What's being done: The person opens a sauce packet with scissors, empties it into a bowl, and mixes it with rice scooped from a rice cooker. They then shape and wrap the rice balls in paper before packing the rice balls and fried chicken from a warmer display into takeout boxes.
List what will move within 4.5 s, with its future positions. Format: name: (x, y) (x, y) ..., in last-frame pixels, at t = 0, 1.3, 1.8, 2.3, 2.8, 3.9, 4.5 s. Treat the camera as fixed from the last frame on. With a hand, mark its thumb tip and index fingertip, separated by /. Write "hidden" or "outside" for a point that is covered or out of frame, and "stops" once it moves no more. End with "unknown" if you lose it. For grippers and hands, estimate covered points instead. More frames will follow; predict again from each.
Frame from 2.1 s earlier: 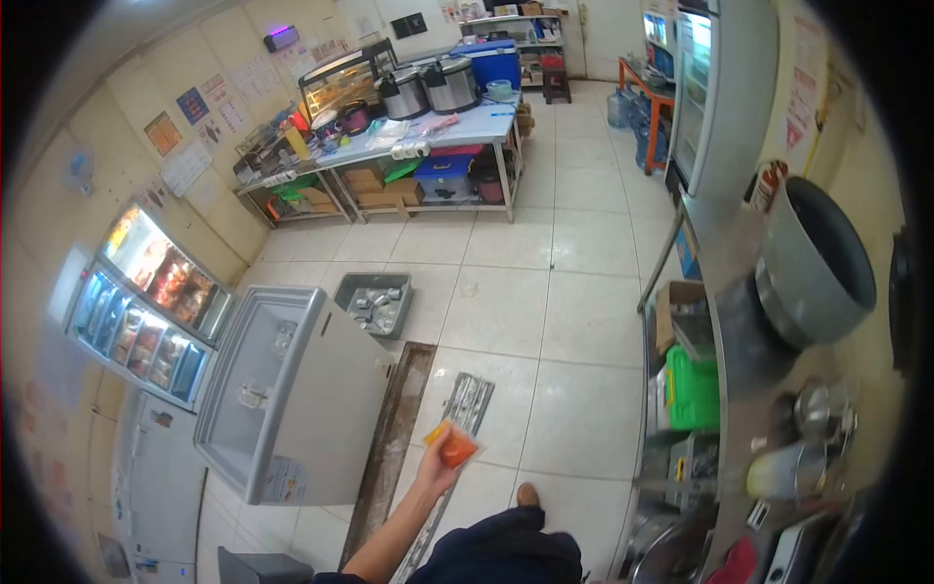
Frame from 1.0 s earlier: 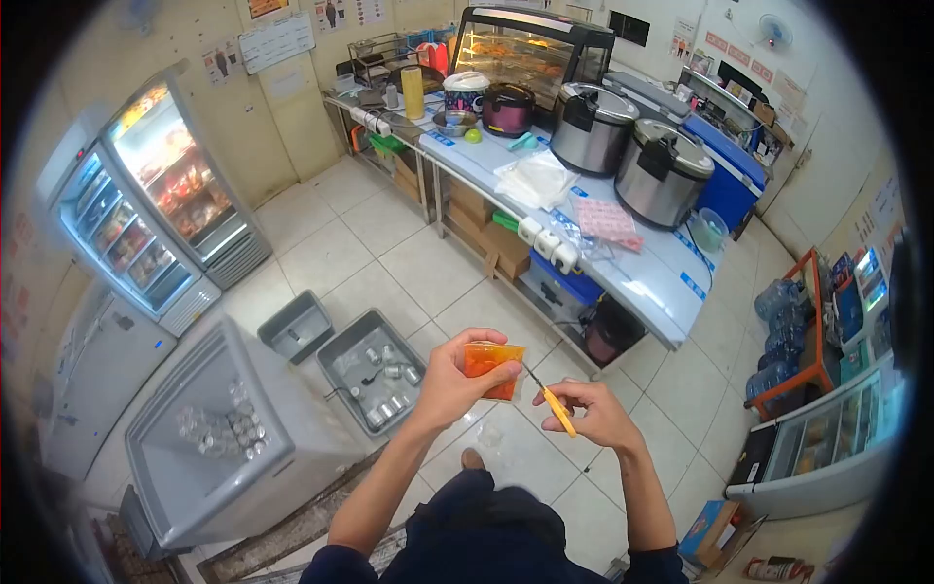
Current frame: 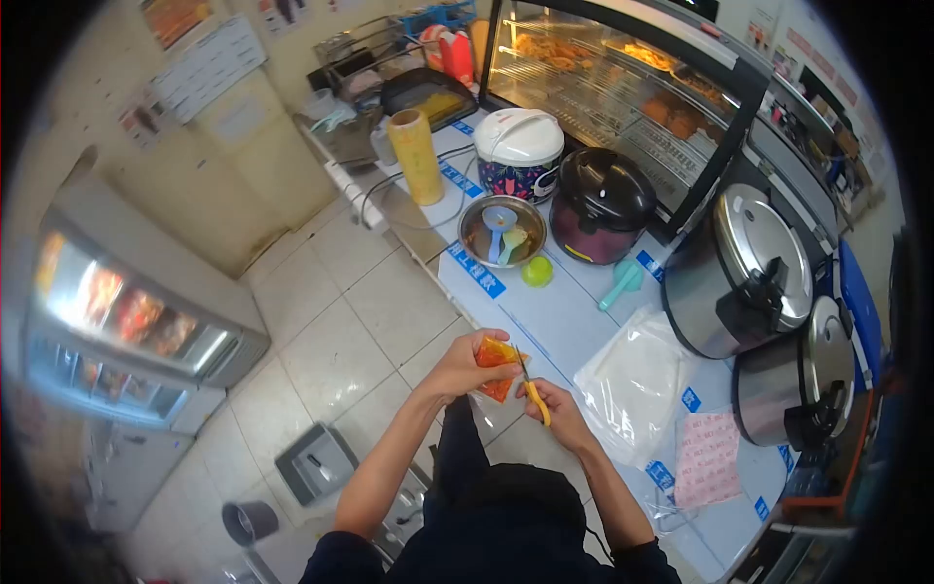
orange sauce packet: (498, 366) (518, 221) (503, 222) (481, 227) (476, 229) (485, 227) (482, 234)
yellow-handled scissors: (533, 391) (520, 318) (561, 342) (567, 350) stops
left hand: (516, 368)/(506, 338) (527, 221)/(527, 217) (499, 214)/(505, 216) (474, 225)/(475, 238) (477, 226)/(478, 243) (477, 225)/(480, 235) (470, 229)/(470, 238)
right hand: (520, 406)/(518, 396) (523, 237)/(533, 244) (536, 257)/(547, 256) (487, 230)/(492, 226) (483, 225)/(486, 220) (481, 221)/(485, 237) (482, 229)/(484, 231)

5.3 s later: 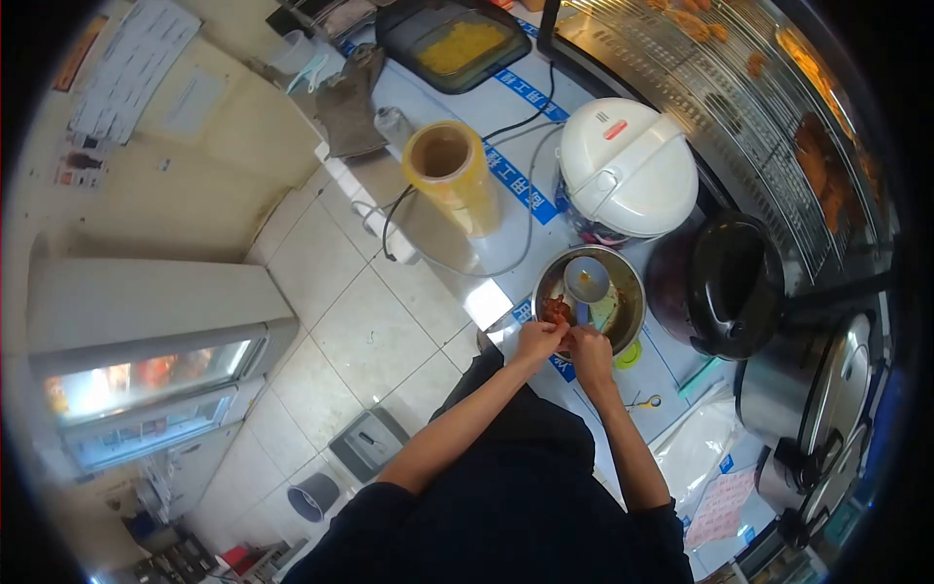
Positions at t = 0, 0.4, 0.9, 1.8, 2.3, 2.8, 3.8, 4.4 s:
left hand: (567, 321)/(567, 332) (561, 322)/(561, 327) (481, 363)/(482, 356) (408, 410)/(412, 407) (411, 404)/(416, 398) (409, 405)/(414, 401) (404, 401)/(411, 398) (402, 398)/(408, 394)
right hand: (570, 339)/(569, 331) (564, 336)/(560, 336) (562, 324)/(573, 330) (563, 328)/(575, 328) (560, 331)/(570, 337) (562, 324)/(573, 325) stops

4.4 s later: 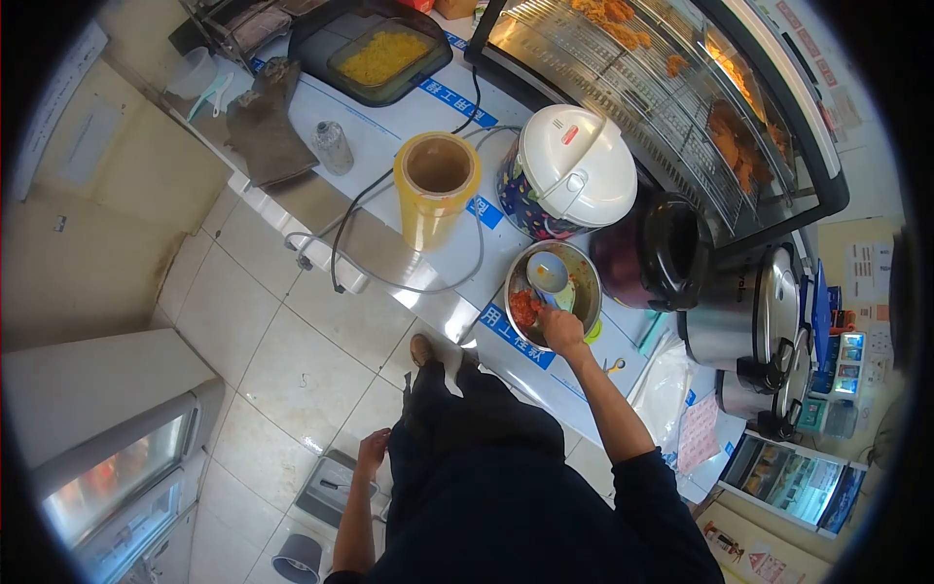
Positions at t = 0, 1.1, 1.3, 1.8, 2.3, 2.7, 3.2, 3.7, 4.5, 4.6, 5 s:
orange sauce packet: (537, 312) (463, 257) stops
teal rice scoop: (651, 330) (651, 330) (651, 330) (669, 312) (715, 443) (809, 347) (771, 460) (746, 479) (808, 396) (793, 389) (780, 403)
large steel rice cooker lid: (779, 307) (779, 307) (779, 307) (779, 307) (783, 319) (827, 285) (788, 327) (790, 338) (795, 329) stops
large steel rice cooker lid: (792, 377) (792, 377) (792, 377) (792, 377) (792, 377) (792, 377) (792, 377) (792, 377) (830, 360) (832, 358) (837, 370)
left hand: (390, 434)/(392, 428) (374, 411)/(378, 407) (424, 380)/(426, 373) (755, 396)/(762, 375) (802, 380)/(806, 371) (873, 340)/(877, 302) (799, 399)/(810, 378) (795, 416)/(806, 406) (860, 403)/(867, 376) (864, 398)/(874, 377) (867, 401)/(868, 384)
right hand: (540, 312)/(548, 317) (460, 287)/(469, 275) (564, 363)/(557, 351) (653, 344)/(675, 339) (713, 457)/(712, 450) (812, 375)/(816, 369) (766, 475)/(762, 471) (744, 491)/(743, 488) (805, 416)/(807, 413) (801, 399)/(802, 396) (789, 413)/(787, 409)

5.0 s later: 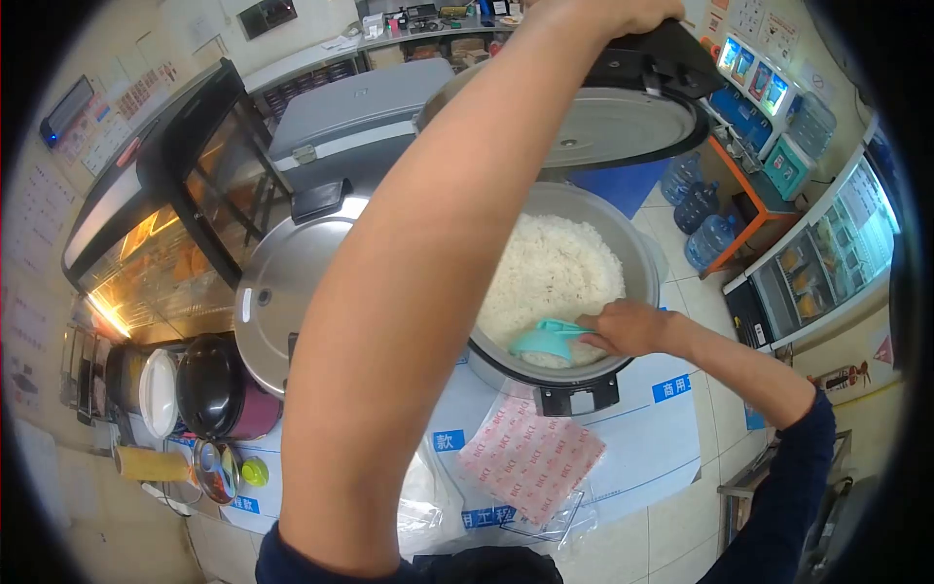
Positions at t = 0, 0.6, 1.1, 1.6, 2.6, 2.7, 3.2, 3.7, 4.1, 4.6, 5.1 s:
teal rice scoop: (547, 342) (574, 419) (234, 476) (241, 479) (518, 325) (530, 334) (566, 310) (439, 481) (241, 471) (263, 452) (319, 440)
blue ladle scoop: (210, 466) (210, 466) (210, 466) (210, 466) (210, 466) (210, 466) (210, 466) (210, 466) (210, 466) (205, 471) (193, 479)
large steel rice cooker lid: (620, 117) (549, 154) (538, 255) (543, 260) (593, 111) (596, 114) (604, 135) (542, 274) (528, 271) stops
left hand: (675, 3)/outside (707, 165)/(631, 87) (643, 363)/(631, 326) (612, 385)/(613, 363) (682, 2)/outside (683, 5)/outside (705, 88)/(646, 18) (621, 401)/(608, 366) outside/(272, 565) (217, 491)/(200, 484) (189, 498)/(177, 490)
right hand: (583, 338)/(587, 326) (569, 421)/(576, 436) (255, 496)/(254, 484) (272, 508)/(267, 483) (560, 325)/(555, 309) (573, 335)/(571, 320) (615, 344)/(613, 359) (474, 546)/(471, 539) (249, 504)/(249, 492) (246, 486)/(241, 468) (221, 488)/(216, 475)

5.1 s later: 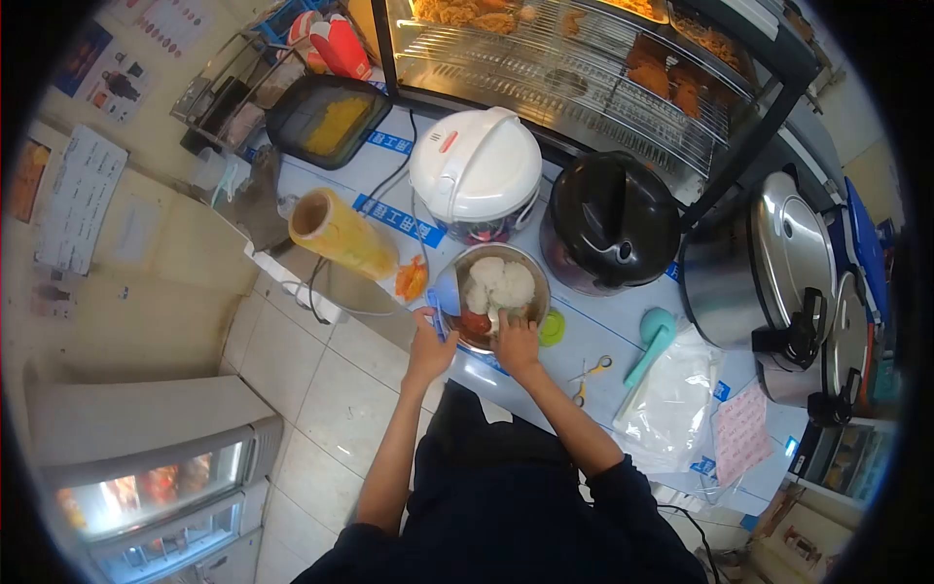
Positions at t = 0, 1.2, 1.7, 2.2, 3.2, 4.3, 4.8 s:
blue ladle scoop: (444, 296) (431, 276) (438, 274) (444, 267) (483, 267) (526, 306) (528, 305)
pale green rice paddle: (498, 318) (485, 334) (497, 312) (512, 292) (497, 314) (501, 337) (501, 337)
left hand: (451, 330)/(430, 308) (416, 307)/(407, 278) (419, 304)/(412, 273) (419, 295)/(415, 263) (449, 298)/(456, 266) (332, 425)/(335, 421) (473, 336)/(465, 324)
right hand: (504, 333)/(507, 311) (492, 347)/(493, 349) (500, 331)/(505, 333) (500, 312)/(515, 295) (501, 343)/(510, 332) (479, 509)/(489, 495) (526, 378)/(535, 381)

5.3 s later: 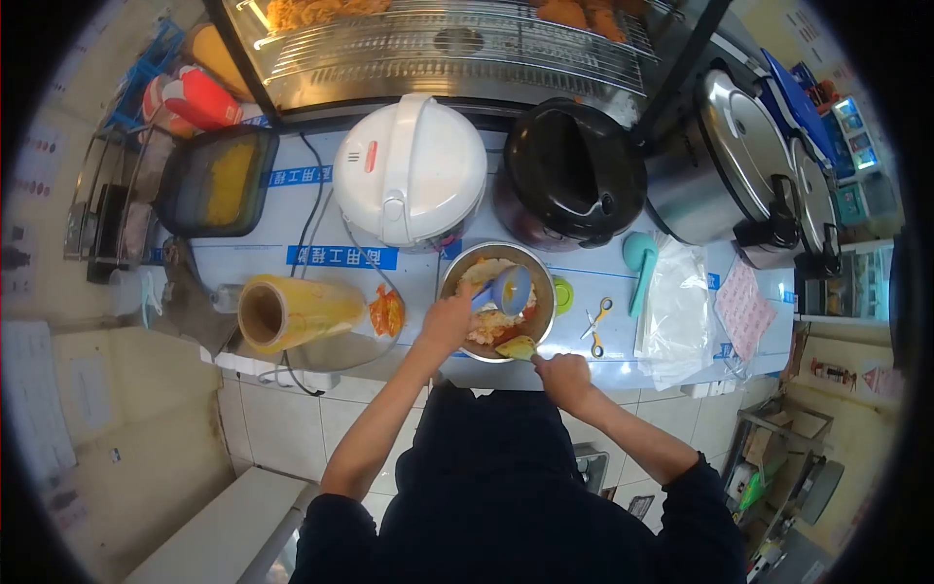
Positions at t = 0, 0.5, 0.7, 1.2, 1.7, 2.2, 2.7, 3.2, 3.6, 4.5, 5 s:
blue ladle scoop: (506, 291) (436, 317) (431, 323) (433, 309) (430, 309) (426, 306) (430, 311) (435, 305) (433, 309) (430, 303) (433, 296)
pale green rice paddle: (518, 349) (514, 272) (498, 286) (484, 309) (512, 301) (512, 287) (478, 295) (490, 335) (484, 286) (506, 294) (490, 333)
left hand: (474, 320)/(462, 298) (404, 372)/(386, 352) (405, 380)/(387, 363) (414, 365)/(398, 349) (408, 362)/(394, 347) (404, 359)/(390, 345) (410, 363)/(395, 346) (420, 356)/(406, 341) (415, 359)/(402, 344) (414, 354)/(401, 326) (413, 346)/(402, 317)
right hand: (538, 367)/(532, 353) (516, 301)/(517, 286) (503, 311)/(505, 287) (501, 337)/(501, 325) (535, 327)/(534, 326) (525, 301)/(520, 295) (493, 324)/(490, 297) (508, 355)/(502, 334) (500, 312)/(500, 296) (515, 320)/(518, 305) (512, 353)/(509, 335)

